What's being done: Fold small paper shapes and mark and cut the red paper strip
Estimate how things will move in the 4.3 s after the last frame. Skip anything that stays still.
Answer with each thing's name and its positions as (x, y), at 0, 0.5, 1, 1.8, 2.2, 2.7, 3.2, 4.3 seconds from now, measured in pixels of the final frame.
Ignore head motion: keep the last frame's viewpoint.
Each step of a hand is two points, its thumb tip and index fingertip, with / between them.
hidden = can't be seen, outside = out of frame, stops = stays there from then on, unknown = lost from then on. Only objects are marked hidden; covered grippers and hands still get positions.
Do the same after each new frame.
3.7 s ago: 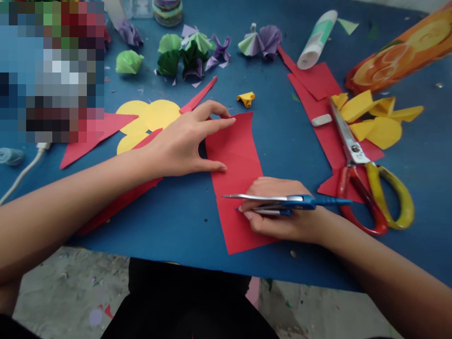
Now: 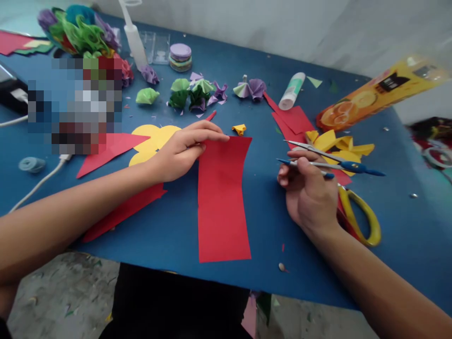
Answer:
red rectangular paper strip: (222, 198) (222, 198) (222, 199) (249, 245) (249, 243) stops
blue and silver drawing compass with pen: (332, 165) (334, 166) (335, 167) (313, 210) (278, 194) (273, 198) (275, 198) (277, 197)
left hand: (199, 146)/(230, 141) (199, 146)/(229, 143) (202, 144)/(229, 143) (226, 199)/(243, 184) (227, 203)/(240, 180) stops
right hand: (296, 155)/(291, 155) (296, 154)/(289, 160) (297, 155)/(287, 159) (256, 206)/(244, 200) (244, 198)/(239, 200) (240, 198)/(235, 200) (241, 200)/(237, 204) (243, 201)/(240, 205)

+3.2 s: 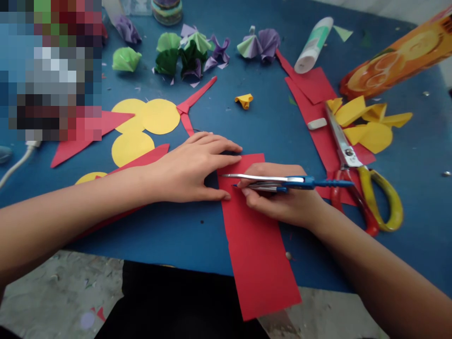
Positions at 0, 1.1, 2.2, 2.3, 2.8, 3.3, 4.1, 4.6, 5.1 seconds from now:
blue and silver drawing compass with pen: (288, 183) (291, 181) (288, 182) (289, 181) (303, 170) (299, 173) (301, 171) (309, 168) (308, 168)
right hand: (246, 186)/(241, 191) (248, 187)/(245, 192) (249, 192)/(246, 198) (249, 190)/(245, 196) (255, 183)/(251, 186) (252, 184)/(249, 186) (253, 186)/(259, 194) (257, 181)/(257, 182) (257, 184)/(257, 185)

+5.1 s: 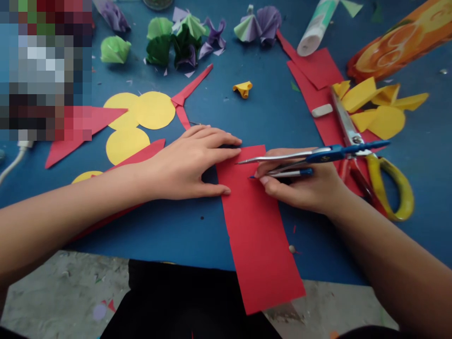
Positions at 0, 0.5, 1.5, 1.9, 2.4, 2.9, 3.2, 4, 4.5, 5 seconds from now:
blue and silver drawing compass with pen: (313, 157) (317, 153) (314, 153) (320, 151) (316, 152) (321, 149) (323, 145) (324, 145) (321, 149) (319, 148)
right hand: (258, 177)/(259, 178) (261, 172)/(262, 174) (262, 172)/(262, 175) (265, 168)/(263, 170) (261, 174)/(264, 175) (262, 168)/(265, 170) (261, 168)/(266, 169) (262, 170)/(267, 173) (265, 169)/(265, 171) (264, 171)/(267, 175)

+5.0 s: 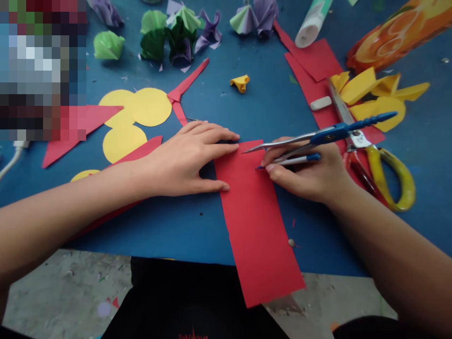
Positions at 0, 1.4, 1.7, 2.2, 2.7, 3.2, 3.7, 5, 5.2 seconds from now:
blue and silver drawing compass with pen: (318, 140) (317, 180) (317, 183) (319, 184) (319, 185) (319, 188) (316, 187) (339, 179) (336, 181)
right hand: (263, 165)/(266, 169) (266, 185)/(263, 192) (264, 185)/(260, 194) (265, 187)/(261, 195) (267, 186)/(267, 195) (264, 193)/(264, 203) (266, 194)/(271, 205) (276, 185)/(275, 193) (274, 184)/(271, 192)

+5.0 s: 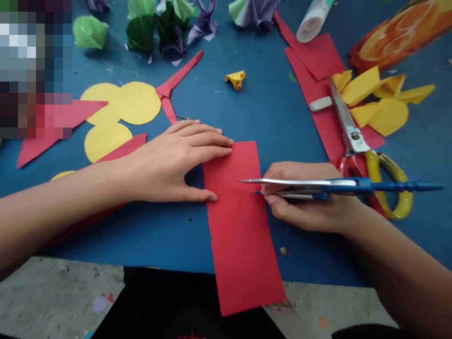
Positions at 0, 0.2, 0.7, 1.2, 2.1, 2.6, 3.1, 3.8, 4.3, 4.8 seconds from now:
blue and silver drawing compass with pen: (335, 187) (331, 189) (329, 192) (327, 198) (331, 188) (330, 185) (386, 184) (337, 222) (337, 222) (335, 228)
right hand: (268, 190)/(267, 199) (267, 189)/(263, 197) (268, 191)/(271, 201) (264, 201)/(271, 211) (270, 193)/(272, 204) (268, 196)/(274, 206) (291, 195)/(297, 201) (267, 210)/(274, 224) (267, 212)/(277, 228) (267, 216)/(278, 232)

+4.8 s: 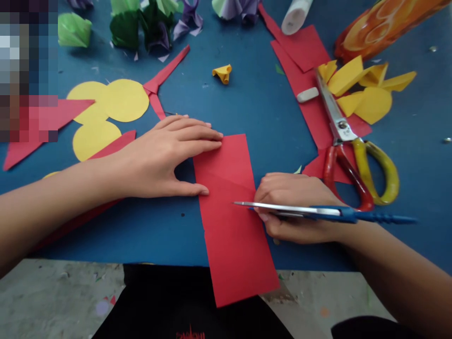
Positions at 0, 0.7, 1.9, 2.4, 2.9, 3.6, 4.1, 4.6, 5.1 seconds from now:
red rectangular paper strip: (231, 217) (231, 216) (231, 216) (231, 216) (231, 209) (228, 192) stops
blue and silver drawing compass with pen: (322, 213) (330, 197) (327, 202) (322, 204) (400, 122) (372, 136) (349, 154) (338, 152) (345, 108)
right hand: (259, 206)/(270, 221) (264, 198)/(272, 211) (262, 201)/(275, 214) (263, 210)/(274, 222) (317, 136)/(309, 137) (333, 129)/(288, 139) (291, 143)/(285, 138) (280, 143)/(289, 126) (290, 130)/(287, 130)

